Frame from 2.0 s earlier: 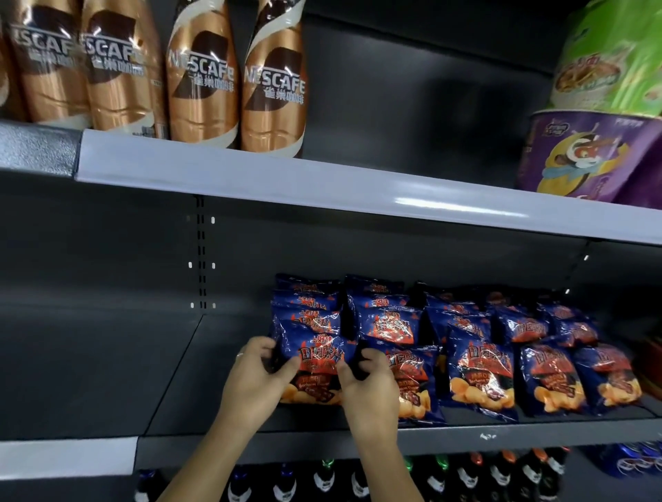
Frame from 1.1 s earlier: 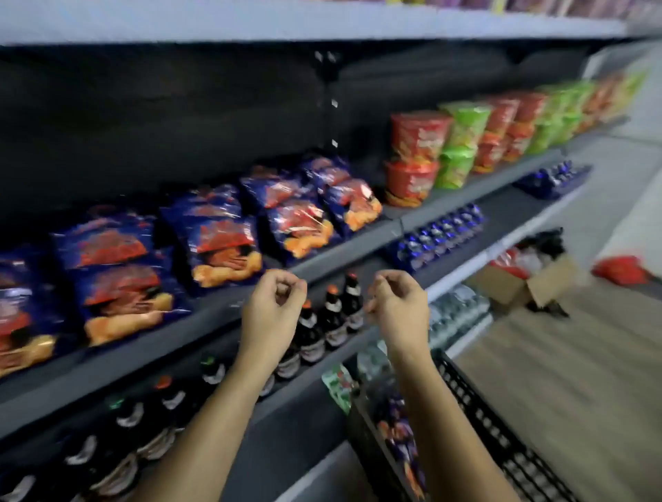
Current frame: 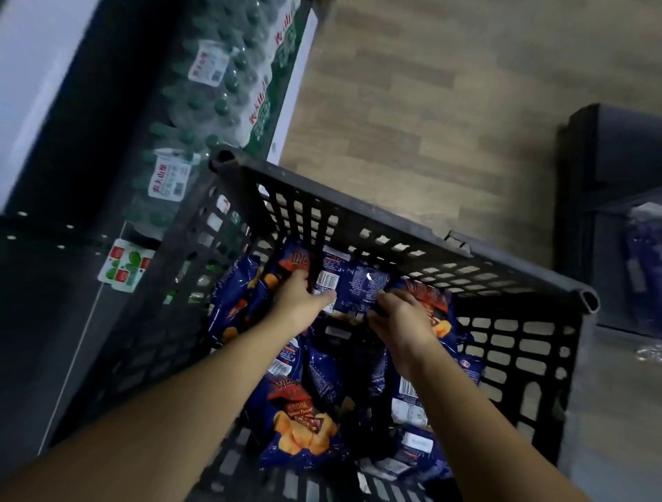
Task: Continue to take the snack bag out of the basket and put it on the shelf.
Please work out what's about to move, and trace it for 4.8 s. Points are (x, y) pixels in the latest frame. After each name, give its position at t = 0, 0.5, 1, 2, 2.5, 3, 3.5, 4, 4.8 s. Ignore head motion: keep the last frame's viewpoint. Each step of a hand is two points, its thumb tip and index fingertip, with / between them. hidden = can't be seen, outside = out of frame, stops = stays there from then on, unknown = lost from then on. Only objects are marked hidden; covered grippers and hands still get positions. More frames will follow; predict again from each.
blue snack bag: (349, 287) (329, 285) hidden hidden hidden hidden hidden hidden hidden
left hand: (334, 290)/(310, 273) (316, 290)/(280, 260) unknown
right hand: (376, 295)/(379, 291) (368, 281)/(373, 266) unknown

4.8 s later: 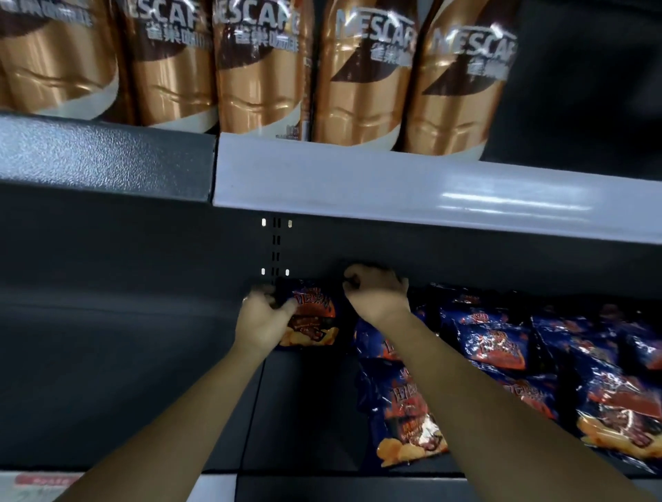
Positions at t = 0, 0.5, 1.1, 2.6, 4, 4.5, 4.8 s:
blue snack bag: (310, 315) (337, 335) stops
blue snack bag: hidden hidden hidden outside outside (500, 374) (477, 367)
left hand: (295, 298)/(282, 301) (528, 306)/(530, 316) outside outside (541, 376)/(497, 342) (441, 338)/(416, 309) (415, 295)/(389, 297)
right hand: (346, 281)/(344, 277) (574, 327)/(565, 328) outside outside (602, 370)/(594, 348) (501, 328)/(493, 314) (471, 333)/(457, 326)

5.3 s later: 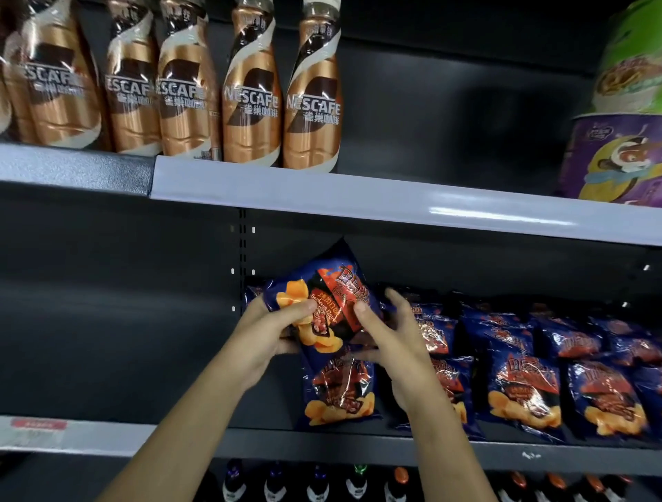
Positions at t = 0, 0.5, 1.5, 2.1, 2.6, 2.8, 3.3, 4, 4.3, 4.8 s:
blue snack bag: (324, 305) (279, 313) (262, 321) (266, 317) stops
left hand: (318, 307)/(316, 296) (257, 311)/(258, 307) (239, 307)/(232, 305) (492, 331)/(491, 349) outside outside outside outside outside outside
right hand: (356, 303)/(384, 284) (303, 298)/(310, 279) (294, 284)/(300, 280) (544, 347)/(534, 349) outside outside outside outside outside outside

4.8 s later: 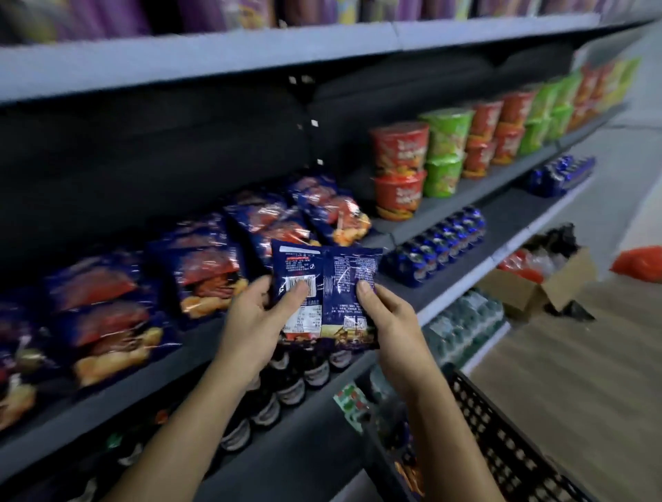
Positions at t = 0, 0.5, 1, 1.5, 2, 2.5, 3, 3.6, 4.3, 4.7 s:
blue snack bag: (326, 295) outside outside outside outside outside outside stops
left hand: (304, 287)/(305, 278) outside outside outside outside outside outside outside (297, 333)/(294, 350) (452, 436)/(447, 446)
right hand: (356, 286)/(341, 288) (5, 293)/(70, 273) outside outside outside outside outside outside (374, 339)/(364, 339) (538, 485)/(531, 479)

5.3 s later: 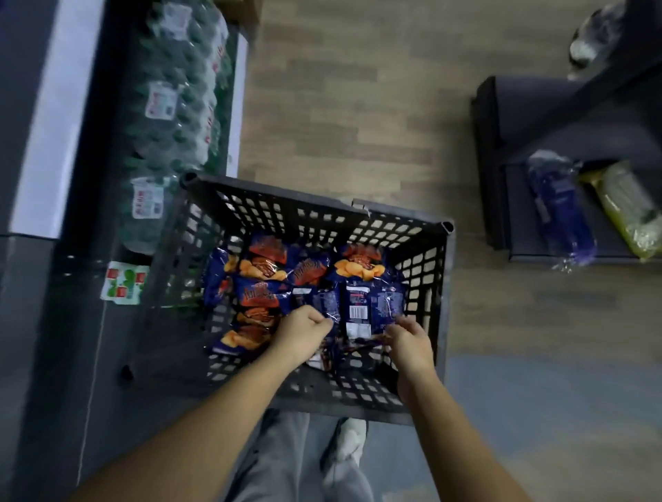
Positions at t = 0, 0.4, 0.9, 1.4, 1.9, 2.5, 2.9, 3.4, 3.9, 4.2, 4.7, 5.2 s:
blue snack bag: (371, 308) (371, 306) (354, 300) outside hidden hidden hidden hidden hidden hidden hidden hidden
left hand: (331, 317)/(326, 325) (367, 317)/(342, 310) (362, 297)/(322, 273) unknown
right hand: (388, 330)/(390, 320) (383, 325)/(399, 315) (361, 298)/(376, 292) unknown

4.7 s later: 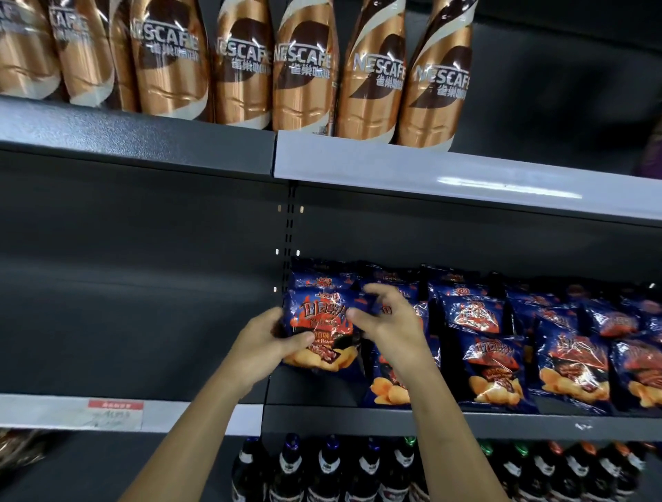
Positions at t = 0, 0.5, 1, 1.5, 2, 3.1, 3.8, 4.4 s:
blue snack bag: (324, 329) (320, 353) (350, 369) hidden hidden hidden hidden hidden
left hand: (314, 338)/(309, 320) (315, 349)/(295, 335) (360, 306)/(359, 314) outside outside outside outside outside
right hand: (344, 306)/(358, 285) (351, 320)/(360, 299) (430, 318)/(425, 309) outside outside outside outside outside

